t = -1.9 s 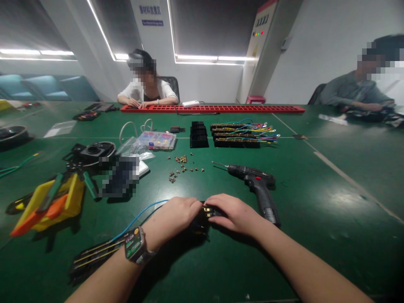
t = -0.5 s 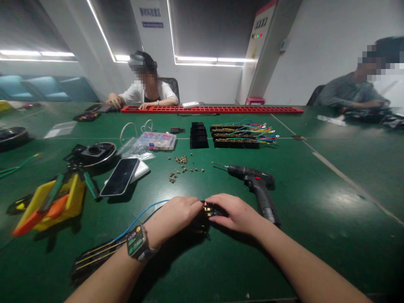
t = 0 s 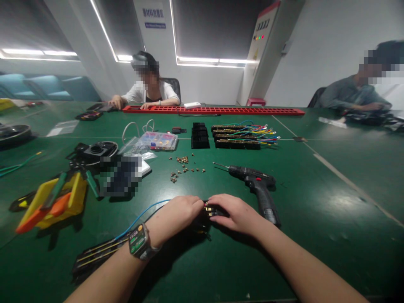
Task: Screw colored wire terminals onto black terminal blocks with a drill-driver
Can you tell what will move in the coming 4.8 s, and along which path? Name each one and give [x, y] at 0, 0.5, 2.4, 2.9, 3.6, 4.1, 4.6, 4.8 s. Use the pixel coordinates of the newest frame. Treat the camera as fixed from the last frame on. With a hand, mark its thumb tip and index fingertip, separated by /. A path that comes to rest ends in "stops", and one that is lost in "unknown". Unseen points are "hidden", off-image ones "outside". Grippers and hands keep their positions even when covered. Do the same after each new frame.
black cordless drill-driver: [255, 179] [250, 178] [289, 172] [266, 163] [255, 162] [252, 160] stops
right hand: [213, 220]/[208, 205] [249, 187]/[256, 195] [277, 173]/[284, 175] [270, 164]/[278, 163] [263, 160]/[270, 155] [259, 156]/[266, 150] stops

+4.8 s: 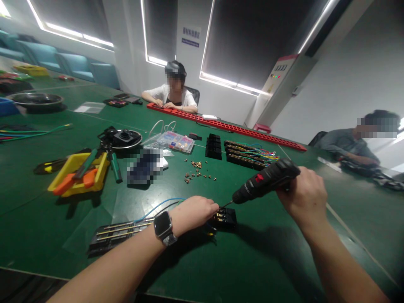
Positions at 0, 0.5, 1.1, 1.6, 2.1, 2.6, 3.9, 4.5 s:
black cordless drill-driver: [270, 179] [255, 178] [257, 175] [256, 173] [255, 174] stops
right hand: [278, 179]/[284, 174] [274, 172]/[269, 169] [274, 184]/[280, 181] [273, 183]/[279, 180] [273, 185]/[278, 183] [275, 184]/[276, 183] [275, 187]/[280, 189] [276, 189]/[280, 191]

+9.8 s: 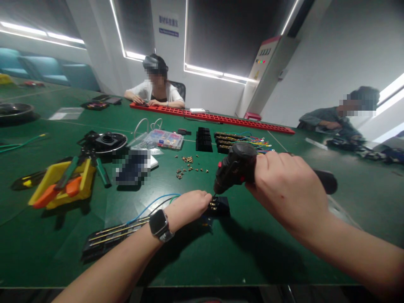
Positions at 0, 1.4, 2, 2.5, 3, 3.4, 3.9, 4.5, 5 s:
black cordless drill-driver: [239, 164] [236, 167] [269, 167] [273, 172] [263, 180] [256, 185] stops
long black rail with brass strips and colored wires: [140, 232] [144, 215] [142, 222] [145, 225] [144, 227] [143, 229] [140, 230] [136, 232] [139, 229]
left hand: [206, 203]/[206, 206] [204, 204]/[204, 207] [207, 201]/[203, 203] [207, 203]/[209, 198] [206, 203]/[208, 200] [205, 204]/[206, 205] [206, 205]/[210, 201] [195, 219]/[198, 221] [202, 207]/[202, 209]
right hand: [258, 171]/[261, 171] [252, 172]/[257, 169] [263, 175]/[269, 165] [270, 183]/[273, 182] unknown

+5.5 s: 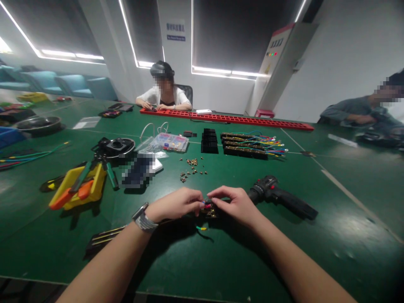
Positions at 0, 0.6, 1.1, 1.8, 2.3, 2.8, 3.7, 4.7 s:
long black rail with brass strips and colored wires: [137, 235] [136, 233] [144, 231] [140, 232] [139, 232] [144, 234] [120, 216] [175, 163]
black terminal block with brass contacts: [218, 210] [218, 207] [217, 205] [219, 207] [216, 210] [214, 214] [211, 216] [215, 212]
left hand: [205, 206]/[204, 211] [205, 206]/[201, 211] [199, 200]/[203, 199] [199, 205]/[200, 208] [200, 207]/[204, 207] [192, 216]/[194, 209] [75, 215]/[65, 197] [176, 131]/[172, 132]
right hand: [213, 200]/[208, 198] [208, 207]/[204, 201] [211, 196]/[209, 193] [215, 189]/[211, 184] [211, 197]/[209, 195] [209, 207]/[207, 204] [208, 207]/[205, 206] [215, 212]/[210, 206]

